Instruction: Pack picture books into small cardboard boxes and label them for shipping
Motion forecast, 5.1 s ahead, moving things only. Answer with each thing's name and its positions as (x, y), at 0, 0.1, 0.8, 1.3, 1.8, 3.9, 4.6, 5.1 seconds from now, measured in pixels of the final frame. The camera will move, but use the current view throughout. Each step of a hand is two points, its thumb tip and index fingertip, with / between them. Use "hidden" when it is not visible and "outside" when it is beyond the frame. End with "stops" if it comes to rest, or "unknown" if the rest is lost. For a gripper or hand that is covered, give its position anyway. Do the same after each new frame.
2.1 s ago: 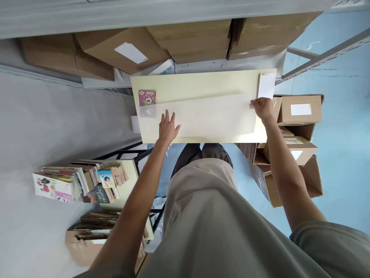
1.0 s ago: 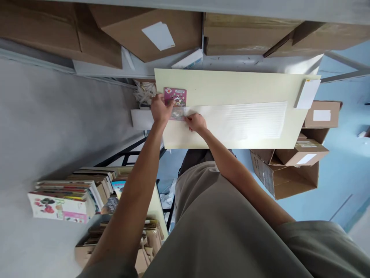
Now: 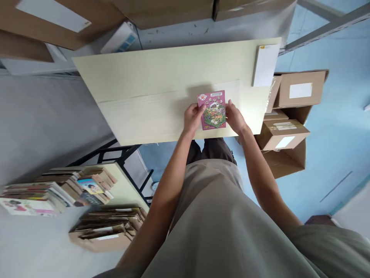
small pink picture book: (212, 110) (220, 109) (218, 107) (211, 108) (212, 107) (193, 107) (188, 110) (189, 113)
long translucent wrapping sheet: (171, 112) (171, 112) (169, 115) (162, 115) (161, 116) (151, 112) (150, 113) (147, 119)
left hand: (205, 102)/(202, 107) (213, 102)/(210, 106) (211, 99)/(208, 102) (204, 101)/(202, 101) (208, 106)/(201, 101) (195, 126)/(201, 131) (178, 118)/(180, 108) unknown
right hand: (223, 104)/(220, 109) (226, 106)/(224, 110) (237, 107)/(237, 109) (216, 112)/(215, 114) (212, 110)/(211, 112) unknown

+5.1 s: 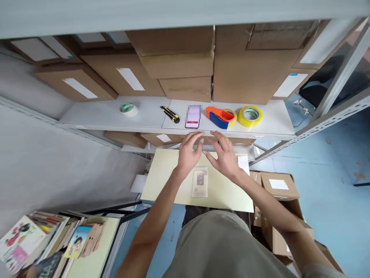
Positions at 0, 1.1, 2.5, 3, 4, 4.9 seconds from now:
yellow and black utility knife: (171, 114) (167, 112) (204, 206) (197, 177) (195, 178) (195, 198)
left hand: (200, 139)/(206, 133) (161, 157)/(166, 153) (196, 187)/(198, 174) (191, 182)/(194, 171) stops
right hand: (205, 151)/(199, 135) (174, 118)/(174, 113) (198, 206)/(203, 206) (194, 180)/(200, 178) (193, 182)/(198, 175) (193, 202)/(198, 193)

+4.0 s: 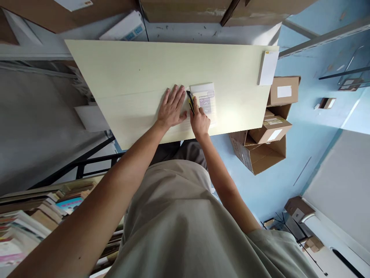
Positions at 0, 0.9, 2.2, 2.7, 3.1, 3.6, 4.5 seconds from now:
small pink picture book: (204, 104) (204, 104) (204, 104) (204, 104) (204, 104) (205, 104) (256, 108)
yellow and black utility knife: (191, 103) (197, 128) (91, 68) hidden hidden hidden hidden
right hand: (192, 110)/(194, 98) (197, 134)/(199, 122) (115, 86)/(105, 64) unknown

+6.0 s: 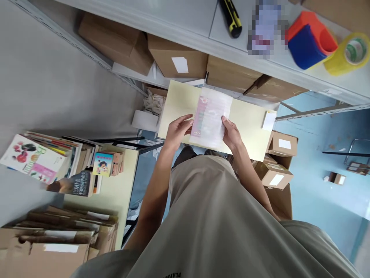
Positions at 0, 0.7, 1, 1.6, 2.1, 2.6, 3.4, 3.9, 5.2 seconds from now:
small pink picture book: (209, 118) (182, 99) (179, 96) (180, 100) stops
small cardboard box with white label: hidden hidden hidden (45, 272) (45, 272) (45, 272) outside hidden (215, 133)
left hand: (193, 119)/(191, 115) (182, 114)/(184, 110) (175, 102)/(171, 103) (156, 115)/(156, 116) (127, 173)/(131, 173) (60, 262)/(76, 245) (77, 265)/(74, 253) unknown
right hand: (221, 114)/(217, 121) (174, 101)/(179, 114) (169, 106)/(172, 107) (170, 116)/(176, 111) (140, 167)/(147, 160) (83, 243)/(99, 234) (81, 248)/(89, 235) outside/(44, 260) (237, 141)/(238, 138)

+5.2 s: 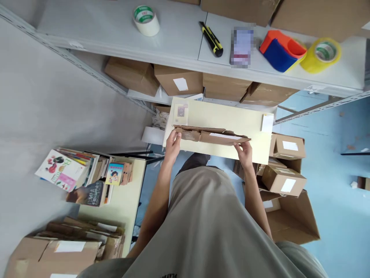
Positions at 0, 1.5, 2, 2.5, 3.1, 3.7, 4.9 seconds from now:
small cardboard box with white label: (211, 136) (216, 125) stops
left hand: (182, 132)/(182, 134) (200, 118)/(199, 119) (203, 120)/(197, 119) (201, 131)/(202, 125) (202, 123)/(199, 108) (201, 119)/(202, 117) (201, 115)/(203, 118)
right hand: (234, 142)/(236, 140) (233, 120)/(229, 122) (229, 121)/(232, 124) (234, 135)/(231, 127) (231, 125)/(236, 112) (231, 119)/(230, 121) (231, 119)/(230, 122)

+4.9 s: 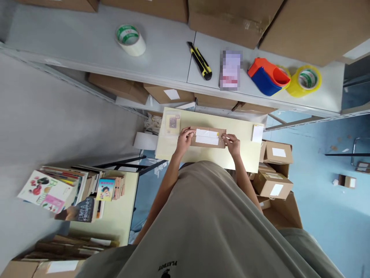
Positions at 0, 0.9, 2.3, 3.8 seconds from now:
orange and blue tape dispenser: (268, 77) (268, 77) (266, 78) (206, 138)
left hand: (193, 131)/(195, 132) (191, 131)/(194, 132) (228, 102)/(231, 92) (180, 130)/(189, 132)
right hand: (222, 136)/(222, 136) (222, 135)/(221, 135) (260, 89)/(272, 78) (203, 149)/(210, 142)

